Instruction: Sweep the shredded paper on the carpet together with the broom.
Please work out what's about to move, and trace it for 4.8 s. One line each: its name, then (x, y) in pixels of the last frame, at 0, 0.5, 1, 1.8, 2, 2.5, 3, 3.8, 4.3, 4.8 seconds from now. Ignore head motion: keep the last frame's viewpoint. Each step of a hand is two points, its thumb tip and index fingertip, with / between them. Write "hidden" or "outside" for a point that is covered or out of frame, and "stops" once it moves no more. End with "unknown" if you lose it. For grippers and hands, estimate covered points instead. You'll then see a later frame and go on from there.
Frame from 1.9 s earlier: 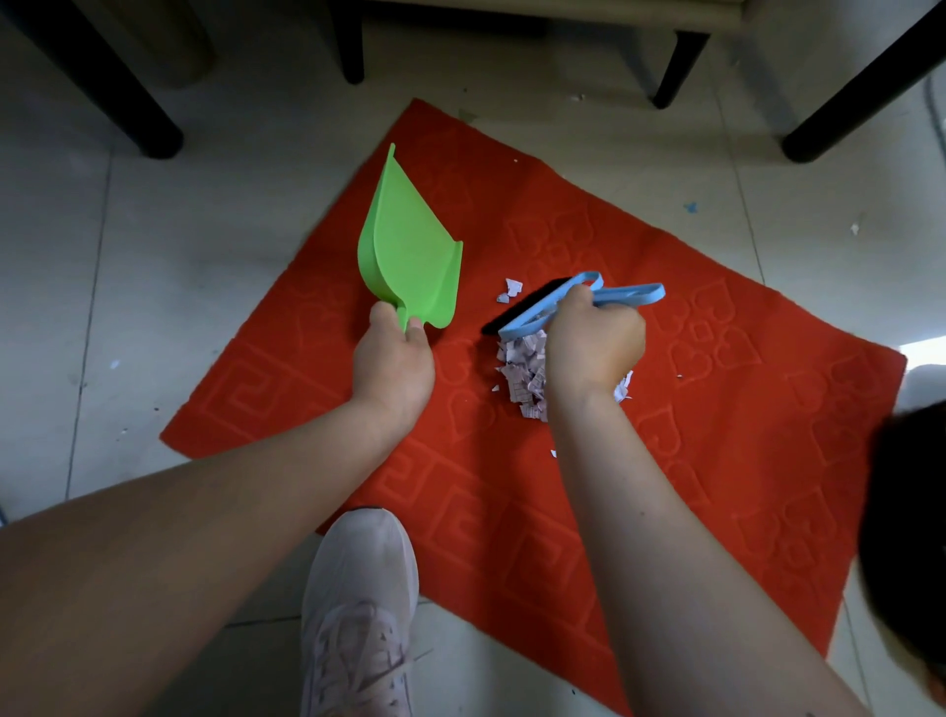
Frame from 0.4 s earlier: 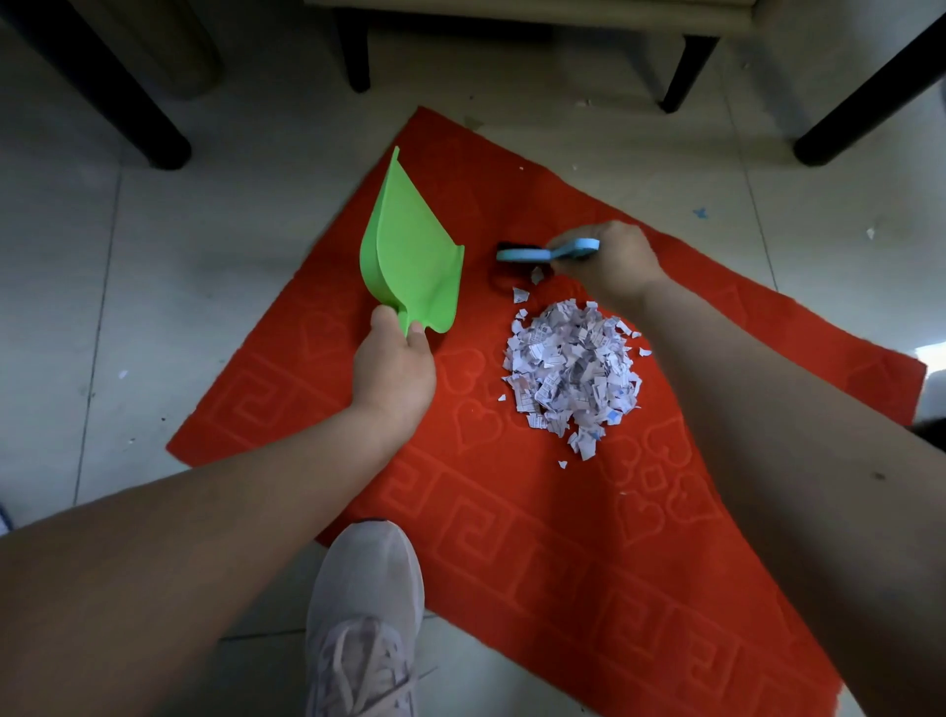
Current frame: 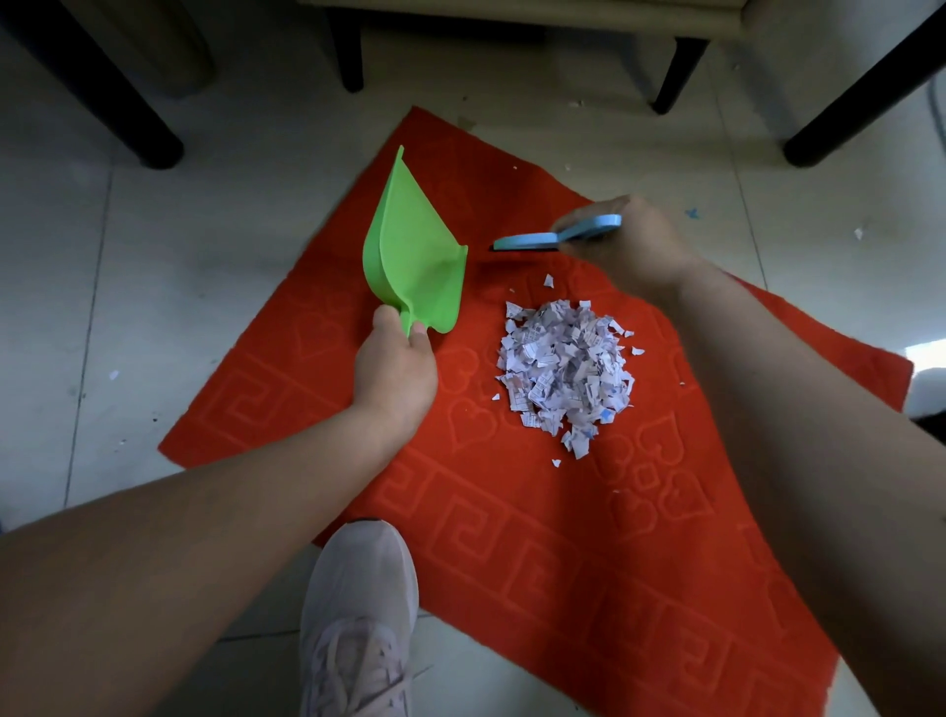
green plastic dustpan: (414, 254) (424, 255) (444, 265) (452, 278) (456, 274) (457, 279) (453, 284) (447, 285) (456, 284) (459, 284)
small blue hand broom: (550, 238) (575, 231) (584, 273) (666, 307) (645, 321) (647, 343) (651, 375) (688, 386) stops
left hand: (414, 315)/(411, 329) (422, 316)/(419, 329) (440, 326)/(435, 336) (447, 337)/(441, 347) (453, 335)/(447, 345) (453, 342)/(447, 354) (449, 352)/(445, 362) (444, 351)/(438, 363) (454, 353)/(447, 360) (455, 352)/(449, 361)
right hand: (563, 242)/(552, 229) (585, 233)/(576, 218) (590, 272)/(587, 262) (681, 294)/(676, 295) (656, 320)/(655, 328) (653, 343)/(653, 360) (655, 378)/(653, 387) (696, 382)/(673, 397) (713, 382)/(702, 400) (712, 375)/(699, 401)

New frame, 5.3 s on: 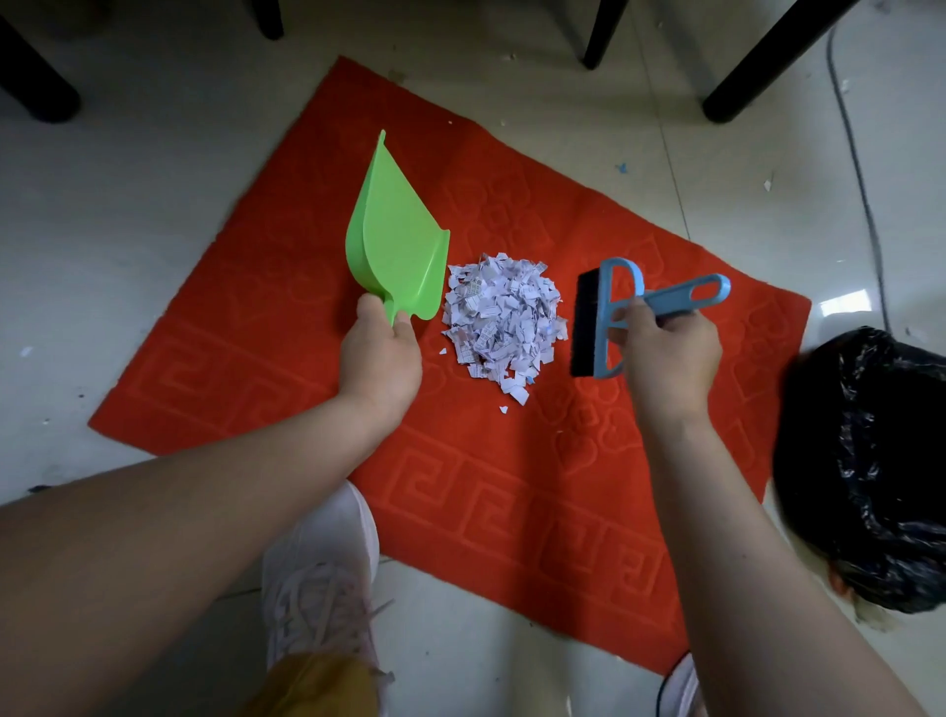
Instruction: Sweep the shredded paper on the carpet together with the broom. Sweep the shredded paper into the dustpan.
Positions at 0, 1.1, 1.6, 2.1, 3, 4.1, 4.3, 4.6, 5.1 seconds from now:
green plastic dustpan: (396, 238) (408, 242) (408, 242) (403, 244) (359, 250) (400, 380) stops
small blue hand broom: (622, 313) (532, 334) (522, 343) (525, 334) (513, 304) (543, 342) (508, 341) (464, 358) (479, 357)
left hand: (398, 306)/(391, 315) (407, 311)/(402, 321) (408, 311)/(403, 322) (404, 312)/(399, 323) (359, 296)/(361, 321) (356, 387)/(311, 419) stops
right hand: (634, 297)/(617, 320) (534, 336)/(534, 327) (520, 348)/(526, 344) (523, 337)/(534, 339) (522, 281)/(515, 289) (548, 352)/(547, 350) (517, 364)/(511, 341) (473, 380)/(464, 356) (488, 376)/(481, 358)

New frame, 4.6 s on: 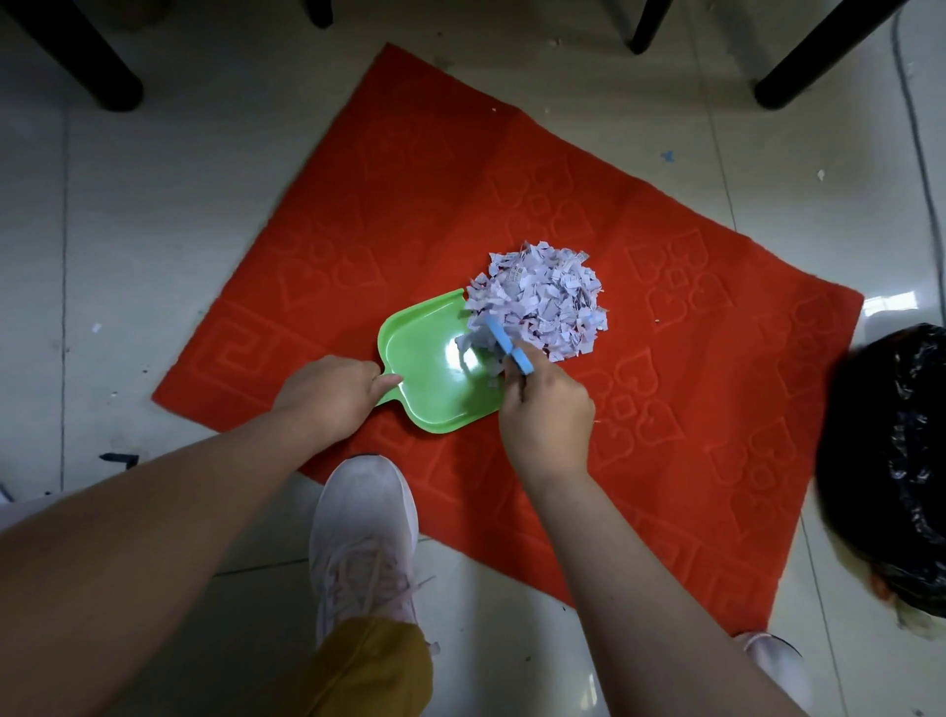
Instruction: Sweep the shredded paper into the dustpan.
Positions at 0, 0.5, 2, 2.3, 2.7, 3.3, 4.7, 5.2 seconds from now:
small blue hand broom: (507, 344) (522, 344) (523, 332) (560, 317) (502, 310) (433, 350) (572, 294) (540, 279)
pile of shredded paper: (538, 302) (535, 306) (521, 310) (518, 313) (518, 309) (517, 307) (494, 324) (487, 327)
left hand: (401, 368)/(359, 397) (401, 367)/(360, 397) (412, 362)/(371, 393) (413, 363)/(373, 395) (413, 362)/(373, 394) (413, 365)/(372, 394) (421, 364)/(377, 394) (410, 364)/(368, 397)
right hand: (516, 367)/(507, 343) (530, 363)/(524, 345) (530, 351)/(526, 334) (564, 333)/(559, 321) (511, 326)/(508, 305) (447, 372)/(437, 338) (578, 295)/(583, 305) (549, 282)/(551, 296)

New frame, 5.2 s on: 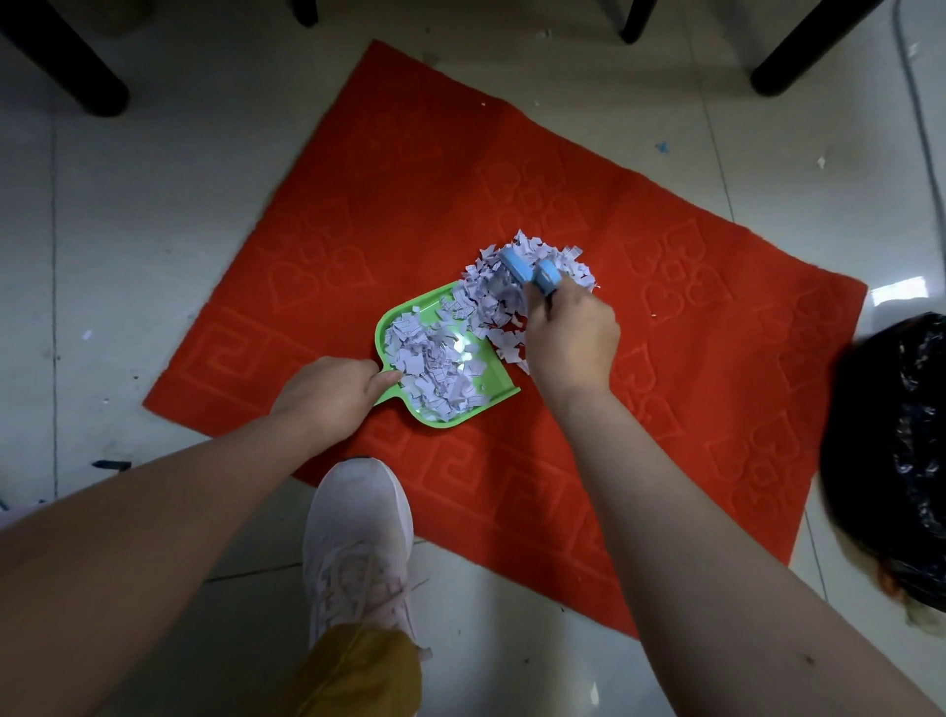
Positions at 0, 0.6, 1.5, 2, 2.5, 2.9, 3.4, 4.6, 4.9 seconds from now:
small blue hand broom: (529, 275) (512, 280) (520, 210) (507, 267) (492, 283) (542, 267) (533, 277) (508, 305) (572, 284)
pile of shredded paper: (476, 325) (468, 329) (466, 332) (464, 335) (458, 342) (466, 342) (462, 343) (449, 349) (454, 351)
right hand: (538, 278)/(541, 292) (518, 284)/(523, 294) (533, 214)/(520, 217) (526, 268)/(513, 266) (509, 287)/(502, 287) (548, 262)/(555, 276) (542, 270)/(553, 295) (513, 295)/(519, 329) (584, 266)/(579, 295)

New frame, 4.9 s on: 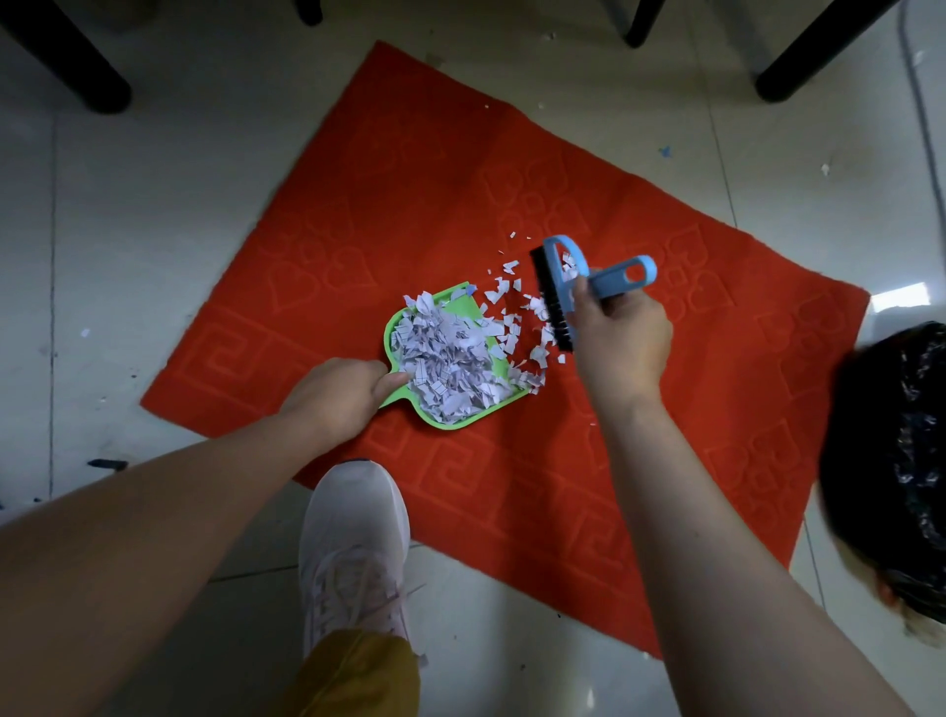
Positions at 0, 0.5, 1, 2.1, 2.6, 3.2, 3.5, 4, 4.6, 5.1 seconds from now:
small blue hand broom: (573, 290) (594, 277) (575, 271) (518, 281) (513, 280) (598, 315) (541, 327) (523, 320) (493, 319) (495, 321)
right hand: (586, 272)/(580, 301) (601, 272)/(601, 293) (581, 265)/(580, 278) (525, 276)/(531, 293) (521, 279)/(530, 296) (605, 308)/(606, 334) (545, 325)/(552, 343) (525, 325)/(529, 338) (497, 329)/(496, 331) (502, 325)/(507, 334)

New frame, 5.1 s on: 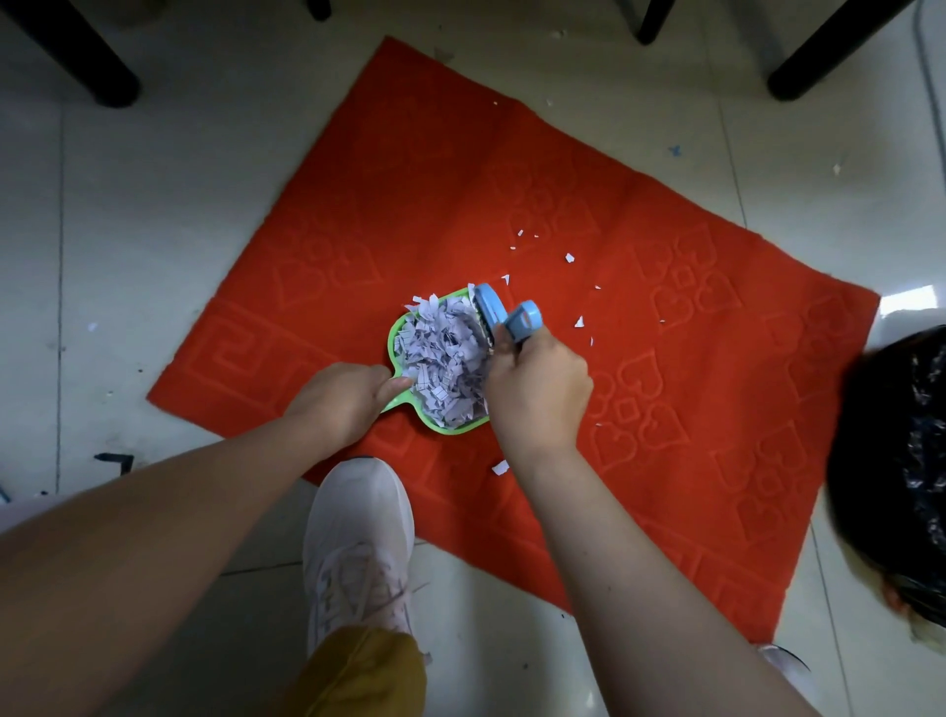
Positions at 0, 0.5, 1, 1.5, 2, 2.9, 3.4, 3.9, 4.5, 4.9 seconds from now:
green plastic dustpan: (455, 362) (441, 360) (436, 359) (436, 358) (438, 357) (442, 352) (447, 348) (456, 346) stops
small blue hand broom: (503, 319) (546, 314) (578, 213) (583, 202) (554, 217) (515, 274) (514, 268) (633, 294) (588, 292) (563, 293)
left hand: (412, 374)/(373, 402) (395, 377)/(356, 406) (392, 372)/(352, 403) (393, 371)/(353, 401) (394, 370)/(354, 400) (400, 365)/(361, 394) (407, 361)/(367, 391) (414, 358)/(373, 384) stops
right hand: (509, 324)/(514, 332) (556, 294)/(548, 323) (584, 205)/(590, 210) (591, 199)/(590, 192) (564, 209)/(561, 203) (523, 271)/(525, 265) (521, 262)/(523, 262) (643, 288)/(640, 307) (595, 284)/(596, 299) (575, 280)/(573, 303)

